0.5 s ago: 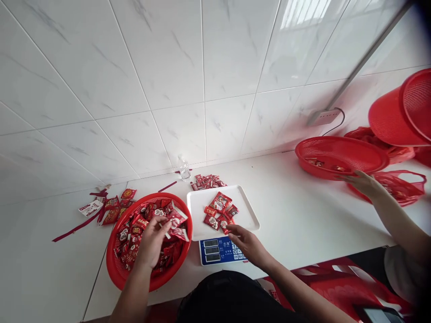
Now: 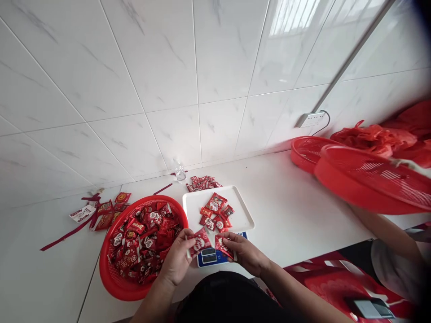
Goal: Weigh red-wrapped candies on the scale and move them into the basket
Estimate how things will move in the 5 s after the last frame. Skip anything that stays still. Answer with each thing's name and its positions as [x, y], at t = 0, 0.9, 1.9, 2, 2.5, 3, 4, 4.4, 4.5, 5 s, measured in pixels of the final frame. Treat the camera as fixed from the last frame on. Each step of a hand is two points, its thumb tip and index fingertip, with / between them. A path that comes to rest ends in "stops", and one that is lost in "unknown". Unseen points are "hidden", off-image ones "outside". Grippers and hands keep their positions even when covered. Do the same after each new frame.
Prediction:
red and white candy packets: [199, 242] [176, 238] [176, 239] [176, 239] [177, 239] [176, 239] [176, 233] [213, 216] [215, 212] [215, 212]
handful of red-wrapped candies: [224, 218] [221, 217] [222, 213] [228, 208] [272, 198] stops
handful of red-wrapped candies: [212, 210] [212, 210] [212, 210] [212, 210] [212, 210] [213, 205] [274, 197] [282, 204] stops
left hand: [194, 240]/[191, 235] [176, 231]/[174, 229] [175, 232]/[174, 230] [175, 232]/[174, 231] [175, 232]/[174, 230] [175, 232]/[174, 231] [173, 228]/[172, 225] [207, 213]/[201, 206] [207, 217]/[203, 209] [179, 237]/[180, 229]
right hand: [222, 239]/[219, 236] [219, 229]/[220, 211] [224, 218]/[221, 214] [231, 212]/[228, 209] [237, 203]/[240, 190] [204, 221]/[202, 207] [268, 200]/[273, 191] [232, 217]/[229, 207] [227, 222]/[224, 211] [216, 232]/[211, 220]

